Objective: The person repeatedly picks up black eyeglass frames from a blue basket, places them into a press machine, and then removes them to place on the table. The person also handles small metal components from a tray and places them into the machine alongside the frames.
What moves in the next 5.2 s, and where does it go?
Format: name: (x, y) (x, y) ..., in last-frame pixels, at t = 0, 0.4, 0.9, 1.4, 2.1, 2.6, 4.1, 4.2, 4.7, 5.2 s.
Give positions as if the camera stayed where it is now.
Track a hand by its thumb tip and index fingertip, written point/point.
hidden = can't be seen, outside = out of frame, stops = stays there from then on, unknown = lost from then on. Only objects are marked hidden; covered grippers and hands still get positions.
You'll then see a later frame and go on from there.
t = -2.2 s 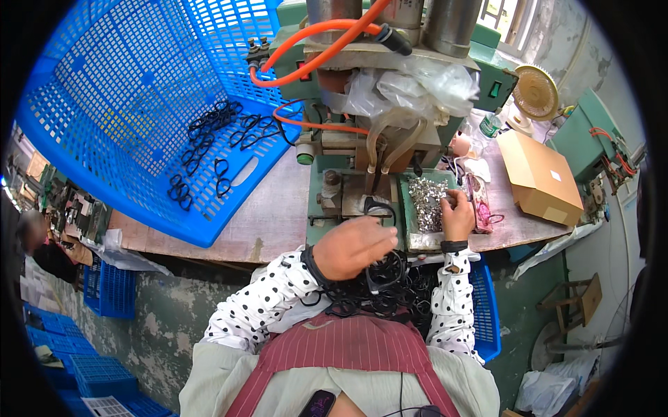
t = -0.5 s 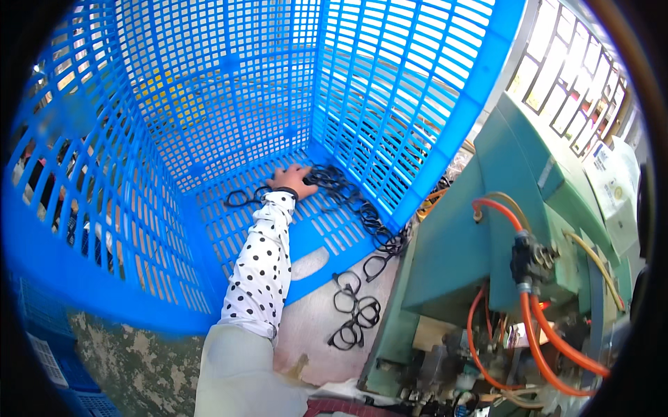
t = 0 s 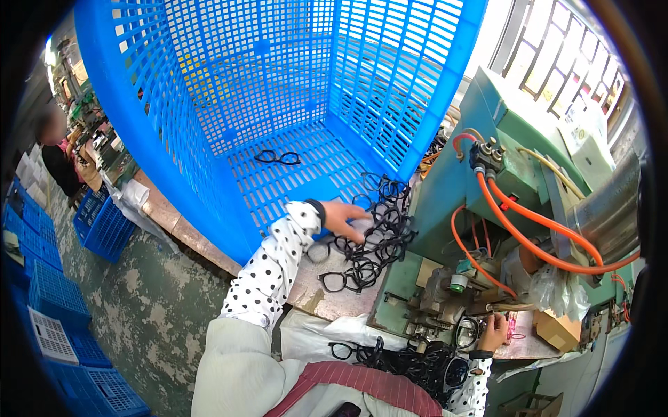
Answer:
bunch of black eyeglass frames: (382, 227) (368, 263) stops
black eyeglass frame: (277, 157) (294, 171) (380, 222) hidden hidden hidden hidden hidden hidden hidden
black eyeglass frame: hidden hidden hidden (325, 259) (432, 257) (438, 339) (438, 336) (438, 336) (429, 363) hidden
black eyeglass frame: hidden hidden hidden hidden hidden hidden (349, 234) (394, 289) (432, 320) (425, 327)
left hand: (359, 233)/(368, 212) (305, 181)/(302, 174) (372, 222)/(370, 217) (349, 273)/(342, 269) (453, 280)/(454, 271) (440, 352)/(466, 353) (380, 257)/(380, 251) (411, 303)/(424, 301) (441, 359)/(466, 359) (449, 335)/(470, 330)
right hand: (491, 317)/(493, 318) (490, 319)/(493, 317) (483, 307)/(486, 305) (479, 308)/(483, 304) (462, 302)/(480, 292) (486, 299)/(502, 290) (487, 308)/(489, 305) (484, 307)/(488, 301) (465, 303)/(479, 294) (463, 300)/(480, 293)

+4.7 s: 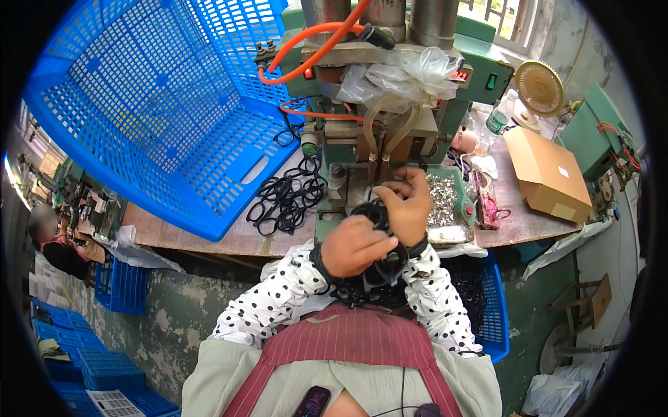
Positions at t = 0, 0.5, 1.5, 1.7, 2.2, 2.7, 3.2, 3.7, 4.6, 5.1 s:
black eyeglass frame: (373, 221) (359, 227) (386, 233) (386, 233) (386, 233) (389, 256) hidden hidden hidden hidden
black eyeglass frame: hidden hidden hidden (267, 201) (351, 217) (364, 210) (386, 233) stops
black eyeglass frame: hidden hidden hidden hidden hidden hidden hidden hidden (266, 190) (347, 216)
left hand: (380, 252)/(396, 239) (354, 216)/(365, 200) (305, 201)/(294, 190) (281, 192)/(273, 187) (342, 210)/(347, 196) (385, 242)/(394, 224) (376, 247)/(401, 236) (377, 245)/(398, 233) (269, 184)/(268, 183) (335, 212)/(335, 204)
right hand: (381, 186)/(396, 173) (380, 185)/(393, 171) (447, 195)/(449, 193) (448, 195)/(451, 193) (425, 186)/(425, 180) (383, 193)/(393, 178) (437, 185)/(449, 174) (442, 196)/(445, 196) (439, 195)/(440, 192) (385, 192)/(394, 176)

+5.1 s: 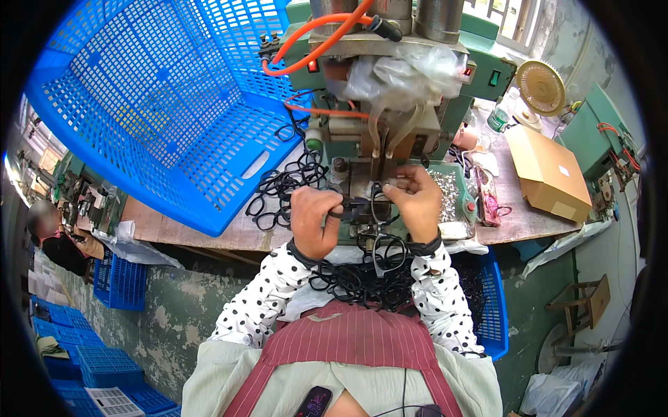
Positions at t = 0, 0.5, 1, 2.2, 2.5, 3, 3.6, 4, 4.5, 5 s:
black eyeglass frame: (349, 211) (389, 229) (389, 227) (387, 230) (387, 230) hidden hidden hidden hidden hidden
black eyeglass frame: hidden hidden hidden (269, 168) (288, 180) (388, 228) (391, 229) (384, 229) stops
black eyeglass frame: hidden hidden hidden hidden hidden (287, 184) (287, 184) (286, 175) (277, 168) (322, 192)
left hand: (337, 207)/(338, 198) (379, 239)/(402, 228) (380, 239)/(401, 229) (268, 168)/(263, 191) (288, 178)/(290, 174) (384, 240)/(398, 225) (383, 256)/(392, 231) (294, 173)/(296, 180) (281, 172)/(277, 167) (321, 193)/(320, 183)
right hand: (387, 187)/(395, 171) (434, 180)/(448, 169) (443, 194)/(448, 194) (420, 185)/(419, 177) (386, 186)/(395, 172) (435, 177)/(450, 162) (441, 189)/(445, 188) (442, 187)/(446, 187) (441, 189)/(440, 184) (386, 187)/(392, 173)

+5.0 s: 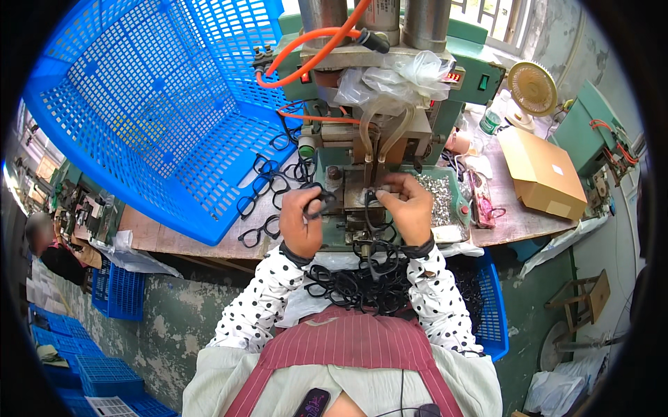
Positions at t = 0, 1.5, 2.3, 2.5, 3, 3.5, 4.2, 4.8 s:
black eyeglass frame: (317, 200) (379, 235) (379, 235) (379, 235) hidden hidden hidden hidden
black eyeglass frame: (261, 231) (254, 233) (304, 191) (326, 206) (332, 188) (306, 150) (303, 150) (307, 145)
left hand: (317, 201)/(315, 191) (258, 222)/(252, 234) (302, 197)/(300, 187) (338, 219)/(342, 204) (327, 196)/(331, 179) (306, 157)/(312, 149) (306, 158)/(312, 146) (311, 155)/(313, 147)
right hand: (381, 193)/(386, 180) (446, 204)/(447, 201) (382, 199)/(389, 182) (377, 192)/(393, 172) (388, 188)/(394, 171) (423, 195)/(431, 190) (415, 188)/(417, 184) (371, 190)/(392, 172)

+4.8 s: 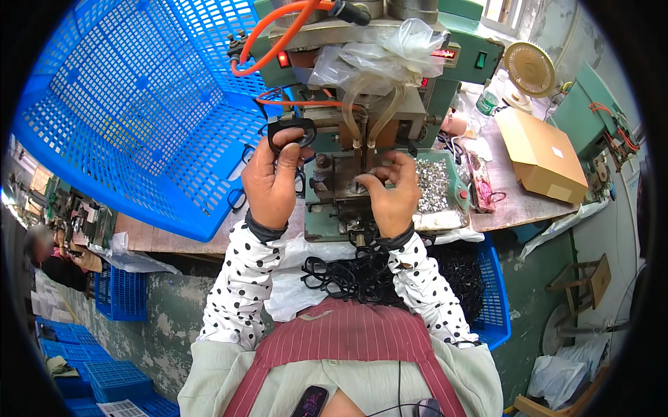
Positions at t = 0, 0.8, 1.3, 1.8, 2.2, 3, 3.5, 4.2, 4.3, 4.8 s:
black eyeglass frame: (291, 133) (374, 225) (361, 227) (379, 224) (379, 224) (383, 262) hidden hidden hidden hidden
black eyeglass frame: (271, 203) (271, 203) (271, 203) (271, 203) (263, 182) (361, 212) (380, 223) stops
left hand: (294, 144)/(298, 135) (371, 234)/(390, 220) (368, 236)/(385, 221) (304, 206)/(301, 198) (269, 192)/(264, 189) (367, 247)/(386, 234) (371, 241)/(392, 227) (262, 156)/(253, 157) (269, 158)/(261, 162) (263, 178)/(264, 182)
right hand: (363, 177)/(384, 157) (432, 160)/(442, 151) (388, 223)/(386, 214) (427, 184)/(426, 179) (421, 176)/(421, 172) (364, 177)/(383, 156) (439, 187)/(448, 184) (438, 183)/(440, 181) (439, 185)/(441, 182) (425, 178)/(426, 172)

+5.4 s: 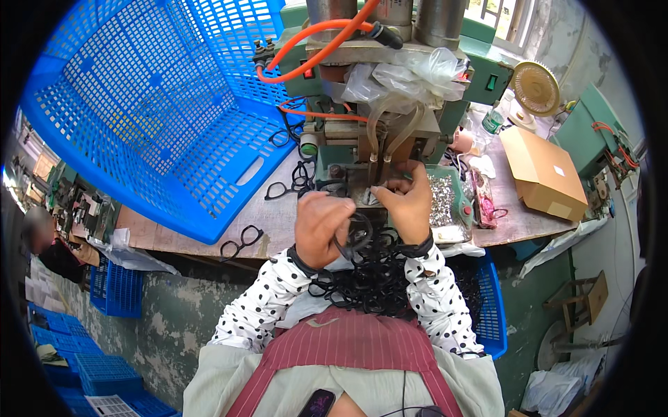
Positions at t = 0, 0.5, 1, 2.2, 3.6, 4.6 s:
black eyeglass frame: (347, 221) (384, 238) (390, 235) (392, 261) hidden hidden
black eyeglass frame: (241, 242) (241, 242) (241, 242) (375, 215) (383, 238) (383, 238)
left hand: (345, 218)/(352, 206) (380, 246)/(397, 232) (352, 248)/(354, 233) (374, 238)/(394, 222) (309, 175)/(302, 170) (297, 190)/(291, 188)
right hand: (376, 188)/(395, 168) (437, 195)/(447, 189) (443, 191)/(445, 192) (386, 197)/(394, 180) (445, 201)/(448, 200) (400, 197)/(397, 188)

